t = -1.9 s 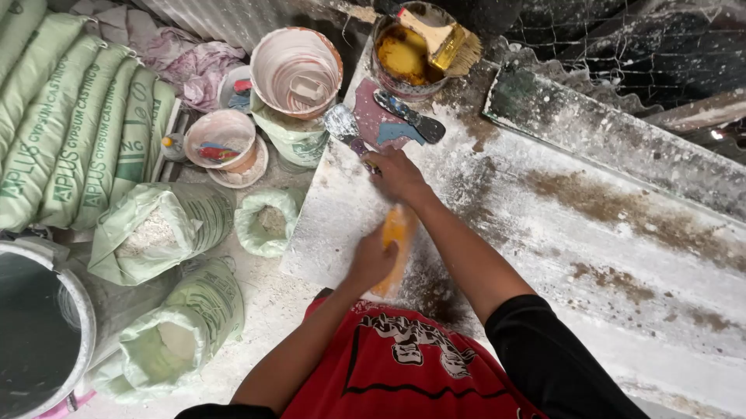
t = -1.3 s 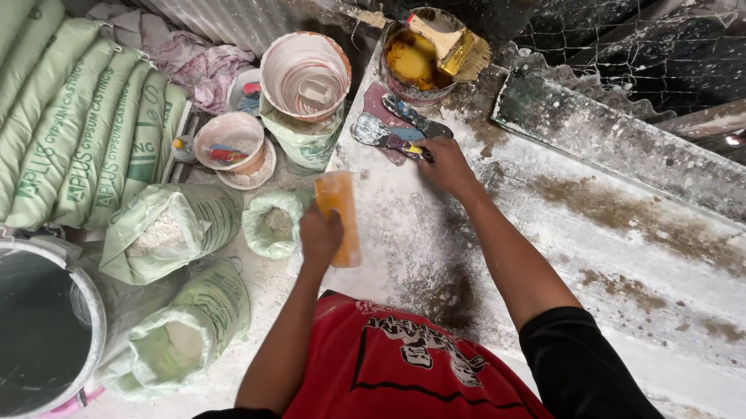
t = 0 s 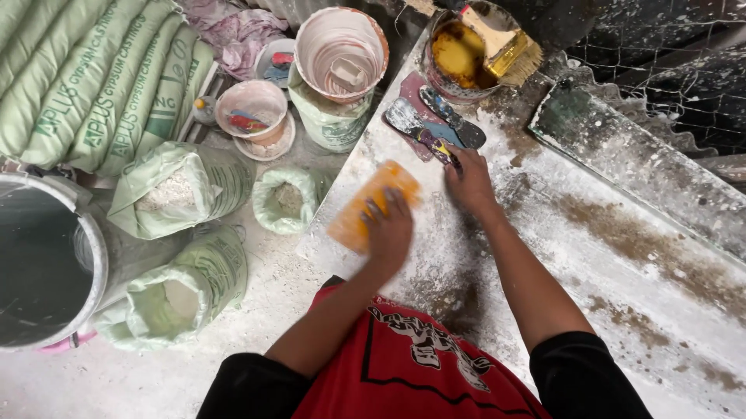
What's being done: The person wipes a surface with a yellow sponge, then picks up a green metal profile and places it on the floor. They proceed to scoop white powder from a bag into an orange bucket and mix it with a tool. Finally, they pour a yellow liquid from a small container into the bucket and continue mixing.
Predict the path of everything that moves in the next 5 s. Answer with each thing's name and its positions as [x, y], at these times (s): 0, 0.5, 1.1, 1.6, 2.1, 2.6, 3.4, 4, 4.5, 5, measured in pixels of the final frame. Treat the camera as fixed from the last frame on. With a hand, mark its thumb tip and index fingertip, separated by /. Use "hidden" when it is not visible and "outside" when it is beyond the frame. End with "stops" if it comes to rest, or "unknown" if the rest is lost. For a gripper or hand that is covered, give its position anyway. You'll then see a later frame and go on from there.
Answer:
orange plastic scraper: [367, 206] [356, 178] [379, 206] [314, 223] [267, 212] [345, 256] [393, 163] [403, 139] [395, 128] [395, 128]
putty knife with purple and yellow handle: [421, 132] [420, 136] [421, 137] [421, 137] [421, 137] [421, 137] [440, 135] [424, 139] [419, 133] [419, 133]
long dark green profile mold: [641, 169] [641, 169] [641, 169] [641, 169] [641, 169] [641, 169] [641, 169] [641, 169] [641, 169] outside
left hand: [395, 208]/[388, 186] [388, 185]/[380, 158] [365, 237]/[372, 211] [308, 219]/[306, 201] [271, 230]/[261, 210] [311, 246]/[312, 237] [373, 157]/[374, 166] [389, 131]/[387, 131] [529, 151]/[529, 133] [595, 149]/[619, 113]
right hand: [448, 168]/[448, 146] [447, 180]/[449, 153] [461, 189]/[465, 169] [450, 234]/[457, 215] [444, 234]/[451, 214] [434, 190]/[449, 162] [461, 164]/[469, 147] [435, 177]/[446, 160] [568, 257]/[567, 254] [586, 271]/[605, 268]

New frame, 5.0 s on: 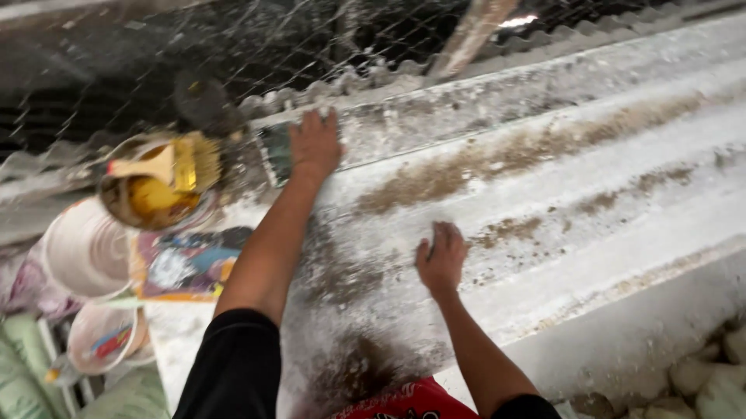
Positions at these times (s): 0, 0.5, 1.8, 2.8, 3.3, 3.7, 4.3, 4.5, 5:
long dark green profile mold: [501, 99] [599, 102] [620, 278] [644, 300] [636, 300] [619, 290] outside stops
long olive green profile mold: hidden [540, 91] [540, 91] [540, 91] [540, 91] [540, 91] [540, 91] [540, 91] [509, 100]
left hand: [341, 147]/[326, 108] [344, 167]/[327, 140] unknown
right hand: [426, 240]/[437, 223] [426, 242]/[441, 222] [613, 279]/[598, 271] [609, 281]/[631, 274] [604, 285]/[624, 276] [605, 285]/[628, 274] [480, 203]/[494, 171] [483, 205]/[498, 171] [532, 167]/[533, 150]

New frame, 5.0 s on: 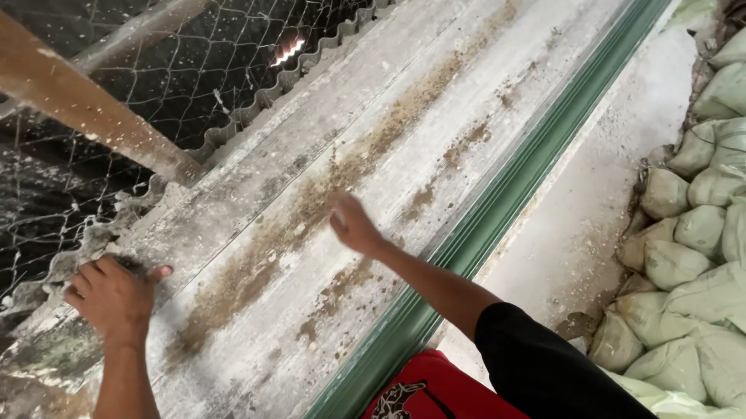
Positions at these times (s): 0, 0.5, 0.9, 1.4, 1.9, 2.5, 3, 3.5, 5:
long olive green profile mold: [262, 175] [320, 207] [338, 227] [351, 232] [337, 231] [320, 258] [240, 330] outside outside
left hand: [170, 278]/[109, 274] [207, 342]/[218, 331] [241, 402]/[239, 388] unknown
right hand: [329, 216]/[324, 198] [396, 139]/[388, 147] [394, 194]/[391, 199] [399, 206]/[388, 209] [409, 179]/[404, 183] [331, 201]/[339, 214] unknown

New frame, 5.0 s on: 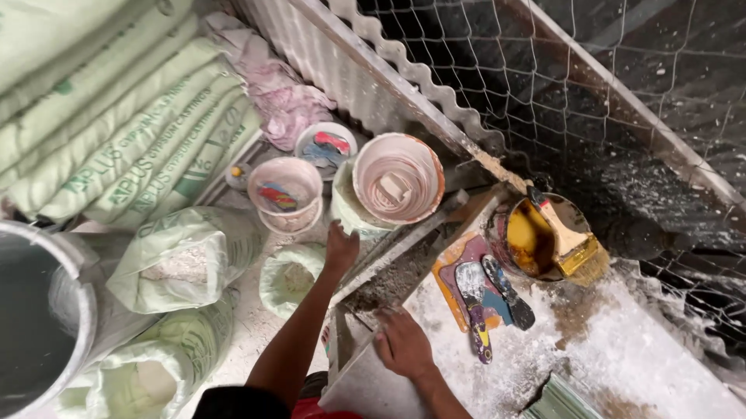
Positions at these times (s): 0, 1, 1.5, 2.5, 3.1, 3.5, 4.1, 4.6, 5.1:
plaster-coated orange bucket: [397, 178] [294, 341] [387, 418] outside outside outside outside outside outside
white plastic scoop cup: [393, 187] [393, 187] [385, 310] [404, 341] [417, 362] [462, 325] hidden hidden hidden
left hand: [355, 232]/[337, 218] [277, 383]/[242, 347] outside/[323, 415] outside outside/[369, 414] outside/[331, 414] outside/[304, 382] [322, 413]/[306, 376] outside/[313, 382]
right hand: [380, 333]/[378, 316] [388, 365]/[379, 350] outside/[380, 360] outside/[417, 387] outside/[419, 378] [485, 401]/[488, 355] [461, 358]/[489, 341] [504, 399]/[524, 372] [435, 394]/[452, 357]

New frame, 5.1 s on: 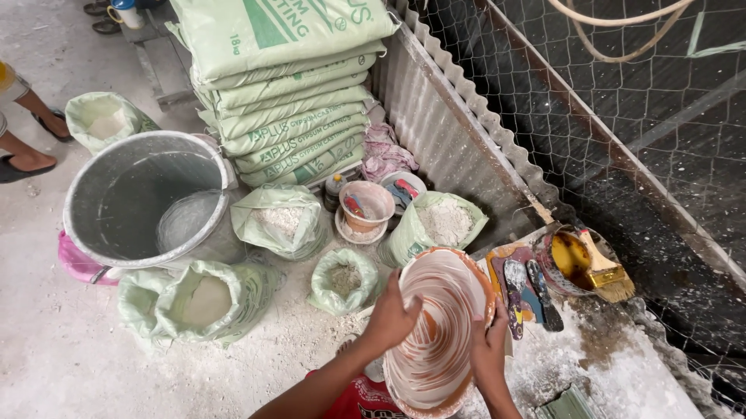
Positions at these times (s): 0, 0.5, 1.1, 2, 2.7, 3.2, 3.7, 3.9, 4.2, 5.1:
plaster-coated orange bucket: [438, 332] [447, 324] [439, 323] [439, 310] [436, 295] [439, 298] [437, 300] [431, 297] [431, 294] [432, 320]
left hand: [420, 293]/[395, 268] [420, 310]/[404, 277] [418, 301]/[409, 265] [429, 273]/[413, 247] [421, 278]/[404, 249] [433, 278]/[413, 249] [414, 265]/[400, 240] [390, 267]/[387, 245] [379, 262]/[384, 242] [428, 289]/[418, 259]
right hand: [479, 315]/[497, 299] [477, 311]/[497, 280] [474, 303]/[486, 273] [482, 313]/[492, 298] [474, 284]/[479, 265] [474, 290]/[483, 270] [482, 291]/[496, 270] [478, 289]/[483, 266] [480, 289]/[485, 268] [466, 263]/[466, 243]

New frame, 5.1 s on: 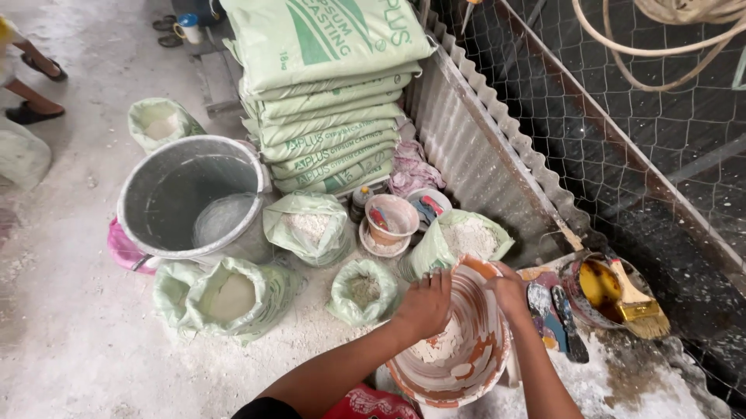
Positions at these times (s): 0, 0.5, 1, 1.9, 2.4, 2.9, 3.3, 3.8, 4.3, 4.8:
plaster-coated orange bucket: [450, 333] [454, 336] [454, 338] [457, 344] [449, 330] [457, 333] [468, 339] stops
left hand: [449, 301]/[440, 271] [414, 287]/[410, 269] [408, 260]/[403, 267] [438, 315]/[431, 291] [394, 304]/[388, 291] [390, 272]/[391, 271] [438, 298]/[418, 270] [458, 330]/[443, 294] [451, 340]/[446, 308] [414, 316]/[409, 295]
right hand: [488, 280]/[490, 261] [505, 334]/[532, 313] [507, 336]/[518, 316] [504, 280]/[516, 281] [506, 315]/[519, 297] [511, 340]/[515, 317] [502, 322]/[504, 302] [505, 319]/[512, 292] [516, 302]/[518, 287] [514, 318]/[529, 299]

